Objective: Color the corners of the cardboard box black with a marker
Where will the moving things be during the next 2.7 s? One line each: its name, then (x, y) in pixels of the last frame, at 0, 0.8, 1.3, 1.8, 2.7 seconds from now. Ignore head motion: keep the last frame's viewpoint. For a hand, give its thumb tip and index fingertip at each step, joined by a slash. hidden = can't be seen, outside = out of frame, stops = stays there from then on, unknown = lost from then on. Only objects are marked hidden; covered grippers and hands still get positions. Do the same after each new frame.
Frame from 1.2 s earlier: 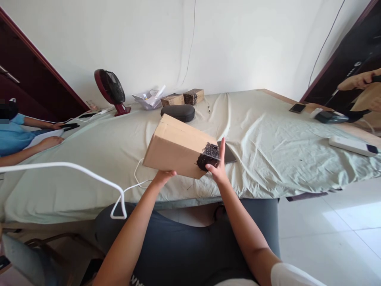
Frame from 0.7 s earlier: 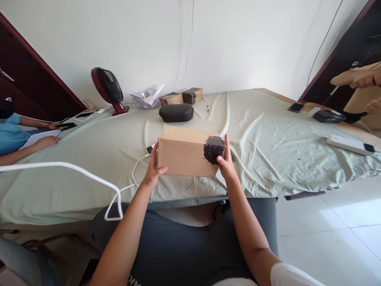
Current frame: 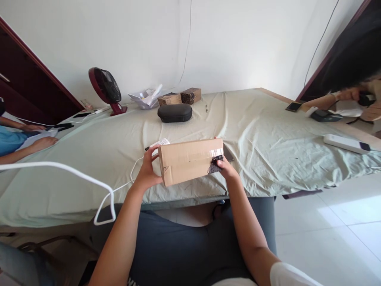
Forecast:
cardboard box with blackened corners: (190, 161) (188, 157) (187, 155) stops
left hand: (172, 176)/(155, 145) (162, 171)/(164, 146) (165, 174)/(159, 143) (168, 174)/(162, 145) (170, 165)/(163, 147)
right hand: (216, 162)/(208, 142) (210, 165)/(208, 142) (206, 159)/(209, 138) (203, 161)/(208, 139) (205, 154)/(209, 137)

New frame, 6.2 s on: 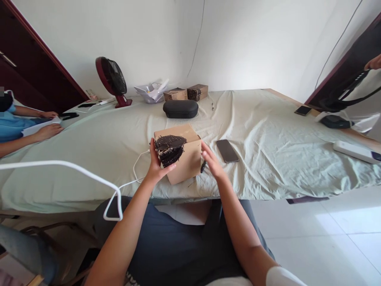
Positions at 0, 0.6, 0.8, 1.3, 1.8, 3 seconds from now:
cardboard box with blackened corners: (179, 153) (182, 153) (183, 153) (186, 152) stops
left hand: (176, 165)/(152, 137) (178, 168)/(156, 139) (179, 168)/(157, 139) (182, 168)/(161, 139) (180, 169)/(161, 141) (183, 169)/(166, 141)
right hand: (201, 149)/(199, 139) (217, 146)/(226, 140) stops

